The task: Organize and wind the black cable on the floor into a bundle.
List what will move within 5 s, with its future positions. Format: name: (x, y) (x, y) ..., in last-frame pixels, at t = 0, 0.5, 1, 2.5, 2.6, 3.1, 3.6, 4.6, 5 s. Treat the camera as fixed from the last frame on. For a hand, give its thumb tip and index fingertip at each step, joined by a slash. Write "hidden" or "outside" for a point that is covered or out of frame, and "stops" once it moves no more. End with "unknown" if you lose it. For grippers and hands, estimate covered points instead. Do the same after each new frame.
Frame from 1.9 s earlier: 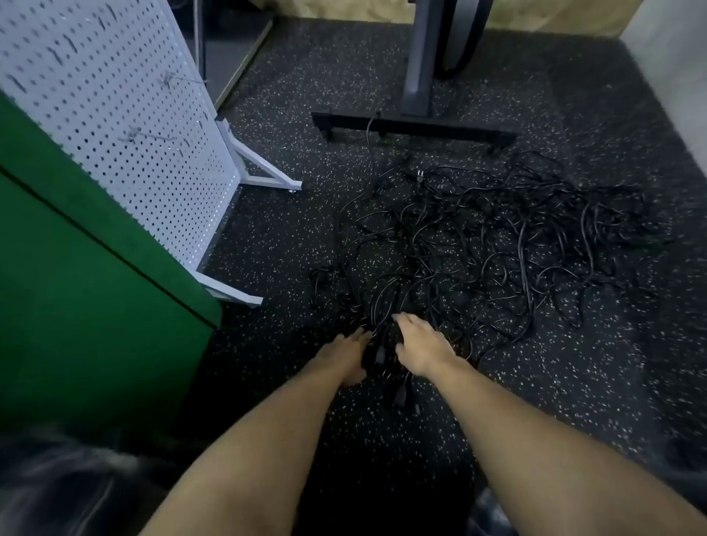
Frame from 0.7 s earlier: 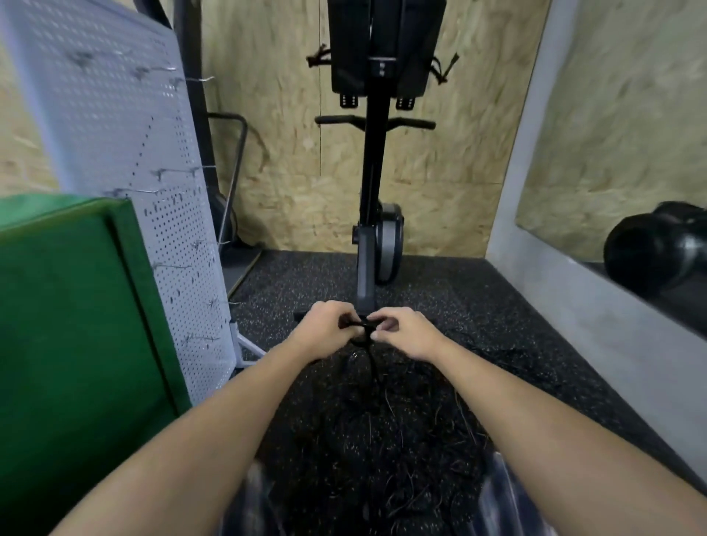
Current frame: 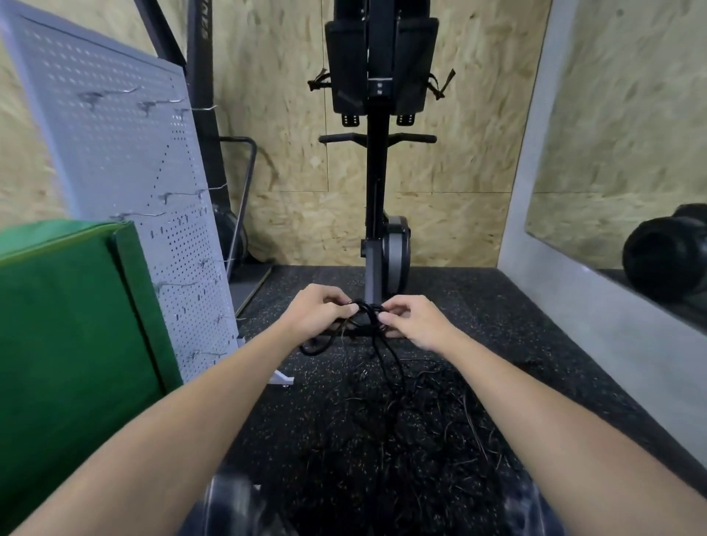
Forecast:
black power cable: (365, 320) (366, 293) (380, 299) (373, 303) (373, 303) (395, 298) (368, 302) (392, 301) (380, 321)
left hand: (356, 306)/(351, 313) (358, 283)/(353, 293) (366, 293)/(366, 296) (356, 309)/(357, 313) (355, 313)/(352, 305) (388, 329)/(379, 332) (354, 285)/(361, 291) (395, 346)/(395, 345) (377, 317)/(379, 321)
right hand: (381, 317)/(378, 316) (369, 280)/(366, 297) (395, 290)/(393, 302) (392, 292)/(389, 295) (393, 289)/(390, 292) (405, 281)/(402, 285) (384, 351)/(377, 338) (389, 290)/(383, 287) (389, 342)/(385, 330)

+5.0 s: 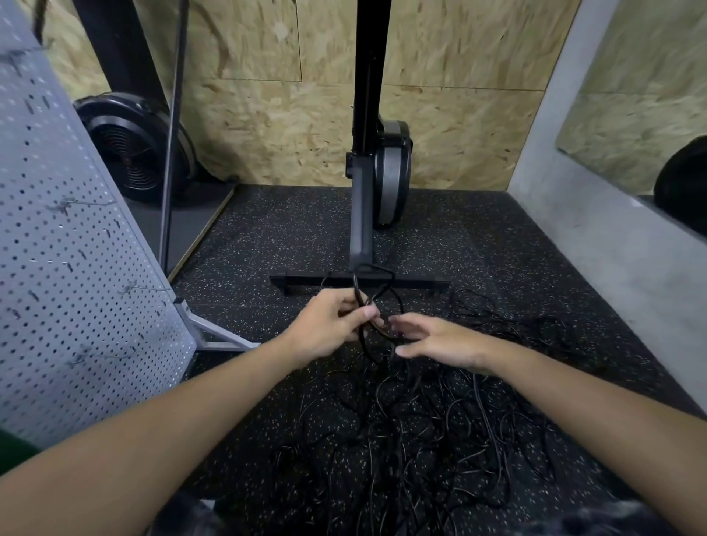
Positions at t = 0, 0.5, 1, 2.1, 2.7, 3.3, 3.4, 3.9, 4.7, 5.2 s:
black power cable: (378, 314) (370, 316) (389, 323) (386, 301) (377, 283) (386, 276) (391, 275) (426, 285) (435, 296) (379, 298)
left hand: (373, 309)/(376, 315) (320, 268)/(330, 272) (375, 356)/(380, 358) (373, 301)/(368, 296) (346, 287)/(355, 286) (360, 269)/(363, 272) (369, 271)/(371, 276) (407, 265)/(396, 289) (393, 315)/(383, 318) (365, 290)/(362, 271)
right hand: (392, 349)/(384, 319) (387, 332)/(382, 340) (394, 303)/(384, 304) (403, 280)/(394, 294) (405, 299)/(393, 305) (418, 281)/(397, 265) (420, 283)/(401, 265) (434, 293)/(426, 303) (447, 276)/(436, 284) (372, 269)/(369, 311)

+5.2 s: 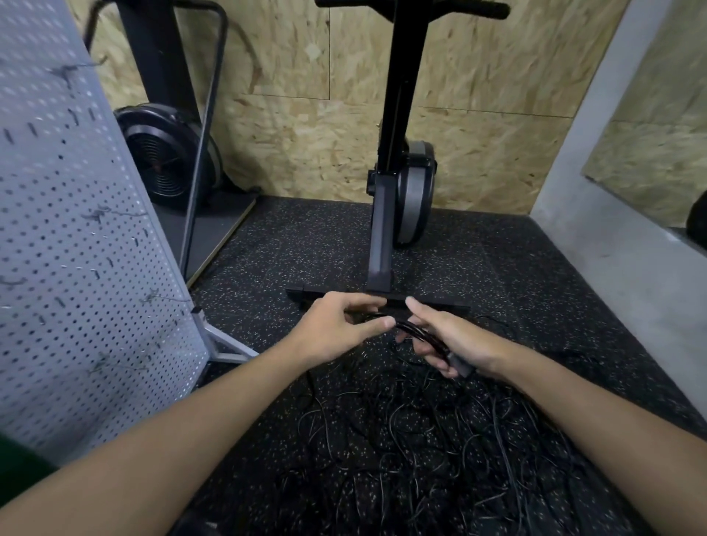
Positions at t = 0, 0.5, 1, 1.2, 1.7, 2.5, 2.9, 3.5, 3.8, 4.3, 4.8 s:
black power cable: (407, 328) (405, 352) (399, 318) (402, 314) (406, 333) (436, 315) (439, 324) (407, 345) (412, 336) (419, 317) (419, 312)
left hand: (394, 319)/(389, 298) (401, 355)/(396, 341) (370, 328)/(377, 328) (378, 315)/(387, 312) (377, 304)/(395, 296) (399, 394)/(404, 392) (403, 359)/(393, 359) (411, 346)/(391, 321) (382, 332)/(378, 327) (395, 320)/(403, 325) (387, 299)/(407, 302)
right hand: (401, 297)/(395, 341) (405, 363)/(414, 380) (427, 326)/(431, 347) (427, 323)/(423, 341) (407, 343)/(393, 349) (435, 301)/(428, 314) (447, 318)/(444, 323) (406, 360)/(421, 377) (427, 338)/(432, 357) (429, 328)/(419, 338) (420, 329)/(417, 338)

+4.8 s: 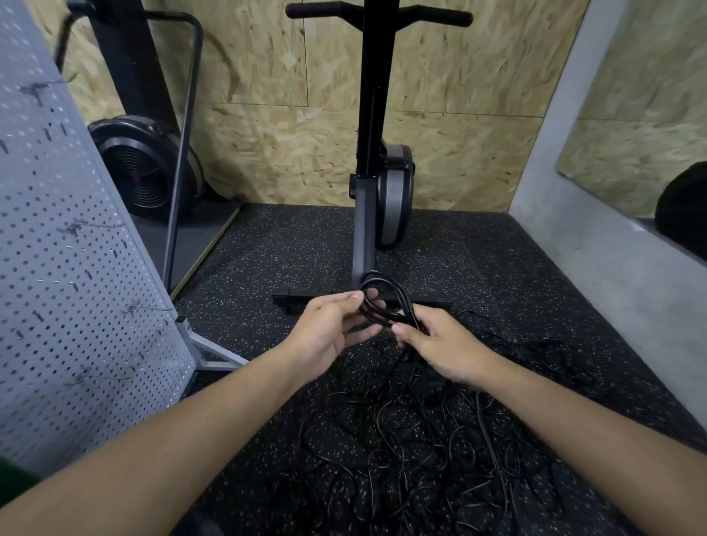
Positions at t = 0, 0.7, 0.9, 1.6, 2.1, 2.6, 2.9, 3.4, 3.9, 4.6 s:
black power cable: (391, 307) (406, 313) (391, 319) (397, 317) (400, 311) (391, 314) (410, 304) (419, 305) (388, 341) (387, 325)
left hand: (360, 297)/(380, 298) (394, 335)/(391, 334) (388, 326)/(377, 315) (354, 338)/(362, 337) (368, 314)/(375, 308) (367, 308)/(379, 306) (386, 373)/(390, 362) (389, 355)/(385, 356) (389, 336)/(372, 323) (355, 328)/(353, 334)
right hand: (393, 323)/(389, 332) (410, 317)/(405, 320) (394, 323)/(396, 333) (409, 321)/(418, 340) (407, 321)/(395, 316) (391, 335)/(391, 343) (401, 309)/(401, 326) (422, 312)/(420, 308) (383, 358)/(395, 361) (400, 334)/(412, 348)

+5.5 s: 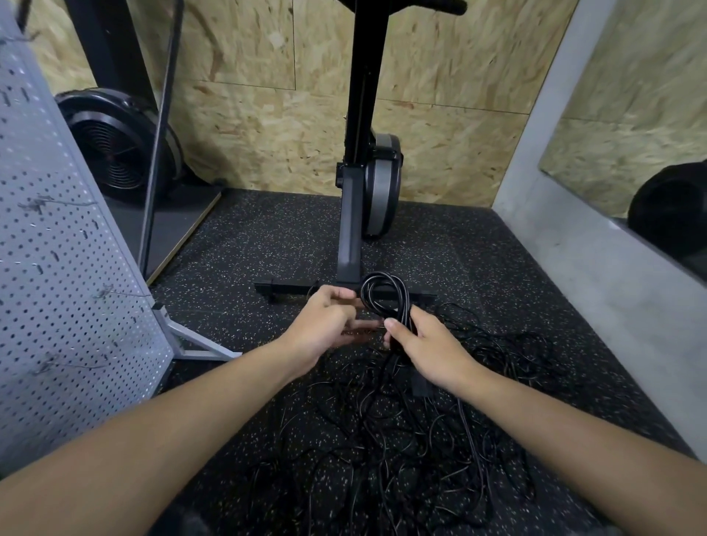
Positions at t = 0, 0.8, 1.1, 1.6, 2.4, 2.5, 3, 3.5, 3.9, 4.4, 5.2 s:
black power cable: (388, 304) (394, 314) (378, 325) (379, 334) (361, 318) (373, 300) (405, 290) (404, 303) (381, 358) (376, 296) (398, 293)
left hand: (347, 320)/(357, 300) (386, 324)/(378, 315) (384, 314)/(368, 297) (364, 307)/(362, 309) (366, 304)/(373, 317) (364, 302)/(374, 311) (396, 329)/(388, 343) (387, 317)/(379, 320) (386, 322)/(369, 314) (360, 293)/(351, 323) (390, 308)/(372, 337)
right hand: (387, 317)/(384, 331) (400, 306)/(404, 300) (376, 333)/(378, 335) (383, 337)/(399, 350) (379, 328)/(360, 326) (389, 309)/(373, 310) (407, 293)/(427, 282) (410, 316)/(409, 297) (392, 376)/(368, 339) (386, 324)/(376, 299) (406, 313)/(425, 272)

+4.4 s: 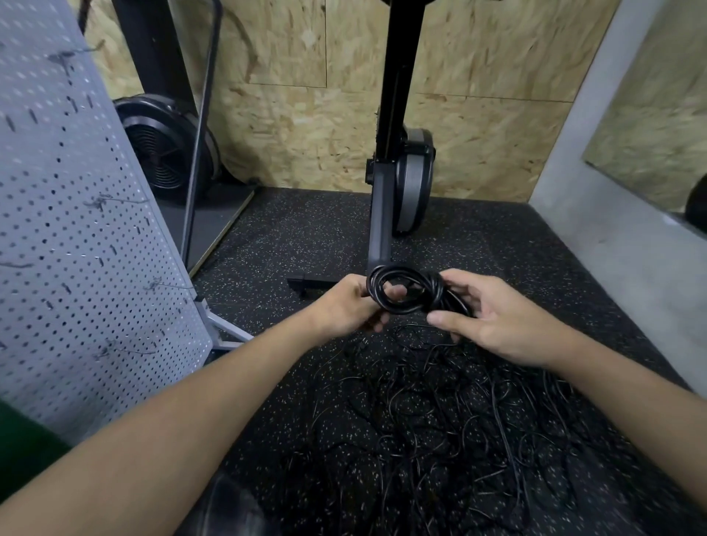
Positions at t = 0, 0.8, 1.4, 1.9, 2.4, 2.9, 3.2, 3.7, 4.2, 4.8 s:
black power cable: (415, 291) (437, 288) (441, 290) (426, 296) (420, 287) (424, 284) (417, 295) (407, 302) (392, 334) (372, 347)
left hand: (399, 288)/(389, 318) (430, 303)/(410, 332) (436, 298)/(428, 308) (425, 300)/(405, 324) (400, 283)/(405, 292) (412, 286)/(410, 305) (406, 290)/(387, 278) (402, 299)/(387, 282) (385, 359)/(386, 298) (358, 362)/(347, 335)
right hand: (427, 318)/(417, 293) (444, 309)/(464, 267) (434, 318)/(440, 280) (430, 324)/(425, 281) (411, 313)/(423, 271) (430, 299)/(430, 262) (425, 310)/(419, 272) (416, 322)/(411, 286) (405, 325)/(391, 317) (380, 362)/(374, 334)

